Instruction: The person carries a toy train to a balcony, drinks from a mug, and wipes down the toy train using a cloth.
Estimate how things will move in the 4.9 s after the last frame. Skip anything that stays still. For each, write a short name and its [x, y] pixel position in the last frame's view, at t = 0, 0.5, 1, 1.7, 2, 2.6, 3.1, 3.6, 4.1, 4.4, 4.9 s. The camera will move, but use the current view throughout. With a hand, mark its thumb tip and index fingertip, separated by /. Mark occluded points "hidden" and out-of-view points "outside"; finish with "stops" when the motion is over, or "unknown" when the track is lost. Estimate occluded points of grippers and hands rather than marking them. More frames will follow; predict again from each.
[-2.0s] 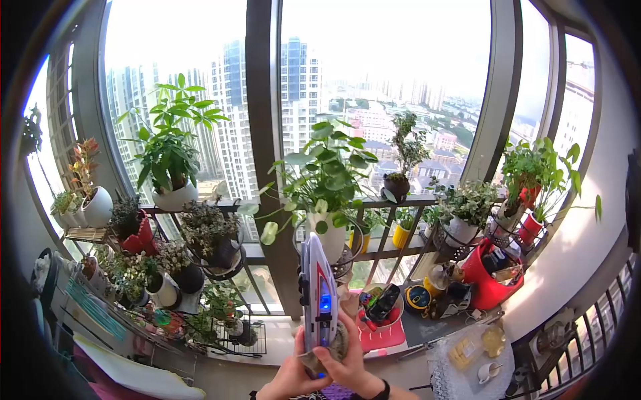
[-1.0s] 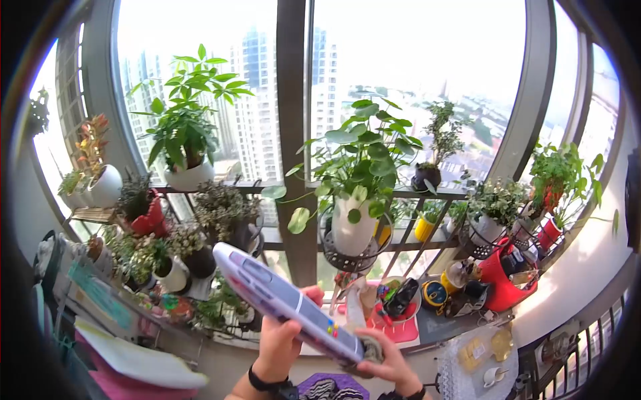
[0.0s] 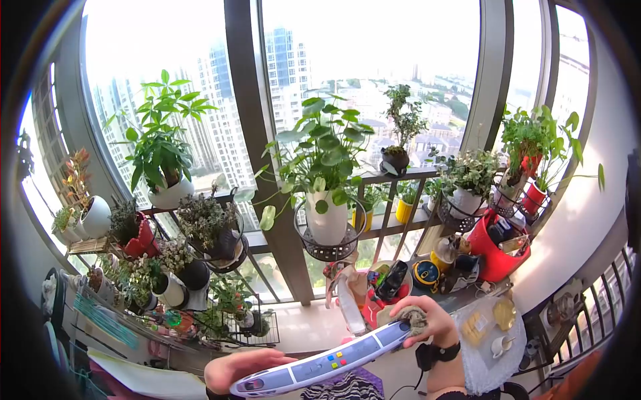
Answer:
white toy train: [322, 365] [346, 332] [368, 291] [344, 313] [377, 289] [380, 284] [377, 289] [395, 292] [373, 314] [341, 318] [369, 295]
olive-green cloth: [412, 320] [397, 277] [333, 288] [382, 254] [349, 290] [328, 301] [338, 291] [370, 289] [393, 285] [348, 279] [338, 302]
left hand: [217, 379]/[285, 354] [319, 370]/[317, 340] [330, 350]/[323, 318] [320, 348]/[312, 316] [335, 347]/[327, 321] [332, 344]/[329, 316] [327, 346]/[323, 323] [343, 354]/[337, 323] [343, 352]/[340, 322] [324, 358]/[309, 333] [329, 359]/[317, 333]
right hand: [403, 344]/[394, 311] [386, 308]/[384, 274] [333, 327]/[333, 312] [374, 265]/[379, 250] [338, 323]/[338, 311] [334, 330]/[334, 320] [326, 326]/[329, 313] [358, 319]/[361, 307] [385, 294]/[387, 284] [347, 285]/[349, 277] [343, 320]/[345, 309]

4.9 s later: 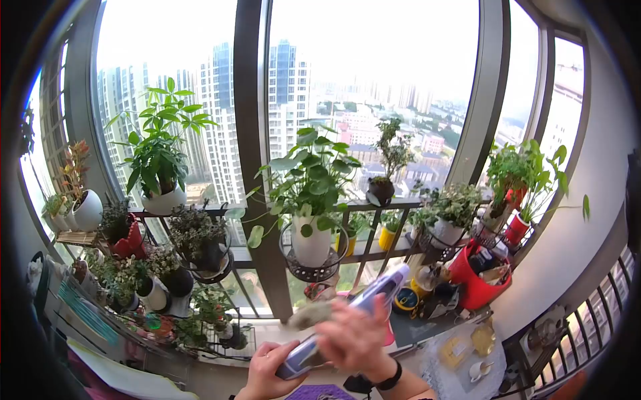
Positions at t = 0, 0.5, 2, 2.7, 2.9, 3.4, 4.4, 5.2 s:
white toy train: [346, 315] [334, 308] [323, 322] [351, 312] [346, 292] [357, 280] [365, 304] [379, 296]
olive-green cloth: [316, 318] [280, 319] [350, 289] [408, 278] [366, 289] [361, 335] [360, 295] [359, 302]
left hand: [305, 372]/[295, 346] [290, 364]/[280, 338] [302, 367]/[292, 338] [323, 367]/[312, 339] [324, 357]/[309, 325] [338, 343]/[321, 316] [331, 368]/[326, 331] [334, 363]/[331, 329]
right hand: [320, 335]/[322, 325] [285, 342]/[286, 333] [344, 288]/[348, 279] [435, 264]/[413, 250] [394, 270]/[370, 250] [355, 318]/[367, 292] [402, 308]/[360, 285] [400, 306]/[367, 282]

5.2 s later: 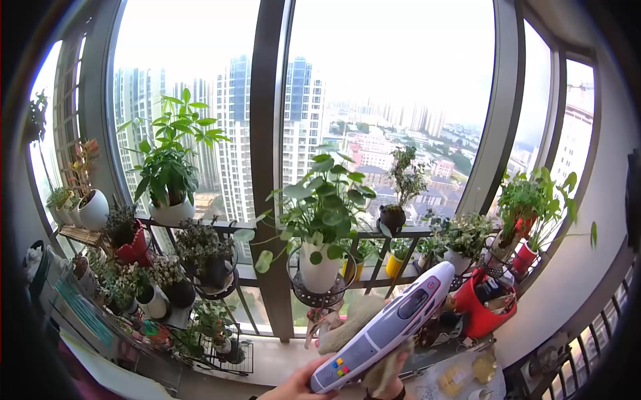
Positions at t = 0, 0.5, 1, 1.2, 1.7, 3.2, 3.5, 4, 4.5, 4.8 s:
white toy train: [386, 328] [391, 332] [377, 347] [394, 345] [371, 336] [253, 353] [281, 347] [314, 353] [343, 356] [324, 350]
olive-green cloth: [366, 335] [383, 329] [331, 357] [376, 343] [349, 344] [350, 365] [358, 342] [396, 321] [408, 321] [391, 322]
left hand: [335, 391]/[335, 358] [339, 396]/[341, 361] [324, 398]/[329, 368] outside/[337, 365] [319, 396]/[319, 360] [214, 340]/[220, 307] [230, 337]/[240, 315] [225, 354]/[209, 320] [304, 372]/[309, 354] [301, 363]/[311, 345]
right hand: [407, 341]/[375, 314] [423, 343]/[395, 313] [370, 371]/[361, 336] [431, 360]/[407, 323] [363, 361]/[359, 326] [352, 372]/[345, 341] [377, 353]/[367, 327] [423, 306]/[406, 297] [425, 301]/[411, 299] [410, 297]/[392, 299]

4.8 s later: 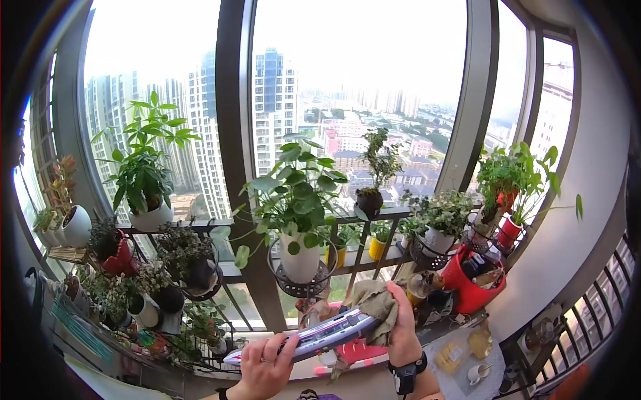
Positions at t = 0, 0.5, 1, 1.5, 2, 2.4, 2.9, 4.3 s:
white toy train: [311, 340] [356, 334] [335, 331] [362, 315] [362, 308] [342, 322] [330, 336] [321, 361]
olive-green cloth: [375, 306] [400, 303] [369, 344] [367, 358] [364, 350] [387, 306] [395, 287] [354, 330]
left hand: [290, 355]/[297, 336] [316, 368]/[310, 343] [300, 371]/[289, 348] [324, 374]/[305, 348] [329, 376]/[315, 341] [319, 381]/[305, 349] [305, 377]/[292, 347] [300, 386]/[294, 359]
right hand: [391, 280]/[374, 283] [414, 299]/[424, 274] [336, 362]/[366, 331] [348, 367]/[399, 323] [330, 366]/[375, 331] [358, 337]/[396, 288] [349, 327]/[368, 291] [337, 346]/[347, 321]

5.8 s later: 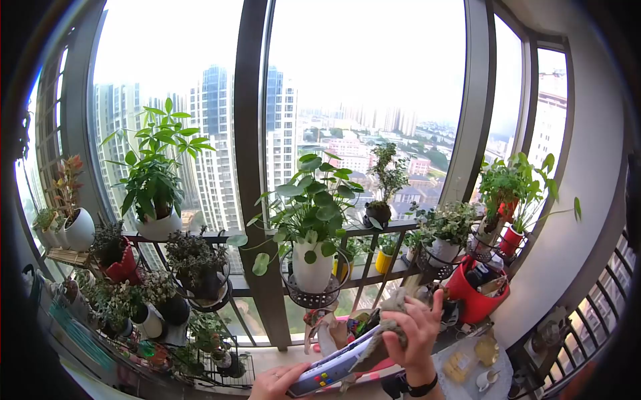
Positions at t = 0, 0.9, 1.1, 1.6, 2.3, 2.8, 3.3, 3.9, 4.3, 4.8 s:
white toy train: [346, 358] [355, 364] [369, 365] [350, 358] [352, 346] [365, 317] [374, 322] [377, 319] [388, 321] [375, 304]
olive-green cloth: [386, 325] [393, 325] [415, 327] [392, 320] [386, 335] [372, 354] [385, 343] [365, 354] [366, 363] [365, 361]
left hand: [310, 387]/[306, 364] [321, 393]/[319, 366] [337, 396]/[332, 370] [317, 393]/[310, 365] [334, 397]/[328, 363] [348, 384]/[329, 350] [341, 378]/[332, 345] [343, 381]/[337, 351] [351, 378]/[343, 349] [333, 379]/[326, 341]
right hand: [374, 335]/[379, 317] [375, 366]/[381, 342] [398, 364]/[400, 343] [370, 359]/[372, 334] [344, 376]/[369, 348] [344, 367]/[376, 337] [384, 330]/[407, 305] [366, 349]/[376, 324] [356, 368]/[381, 329] [362, 359]/[374, 321]

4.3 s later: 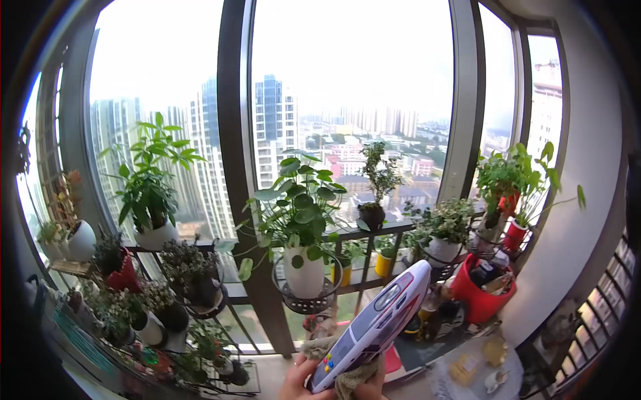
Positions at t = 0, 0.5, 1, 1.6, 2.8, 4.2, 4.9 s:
white toy train: [375, 326] [358, 308] [361, 314] [347, 313] [334, 321] [354, 304] [359, 326]
olive-green cloth: [351, 370] [345, 367] [393, 329] [372, 357] hidden [369, 356] [388, 325]
left hand: [336, 385]/[327, 355] [315, 385]/[308, 346] outside/[324, 356] outside/[324, 350] outside/[306, 355] outside/[319, 341] outside/[329, 357]
right hand: [340, 374]/[367, 334] [341, 366]/[357, 326] [390, 330]/[354, 311] [378, 358]/[368, 329] unknown

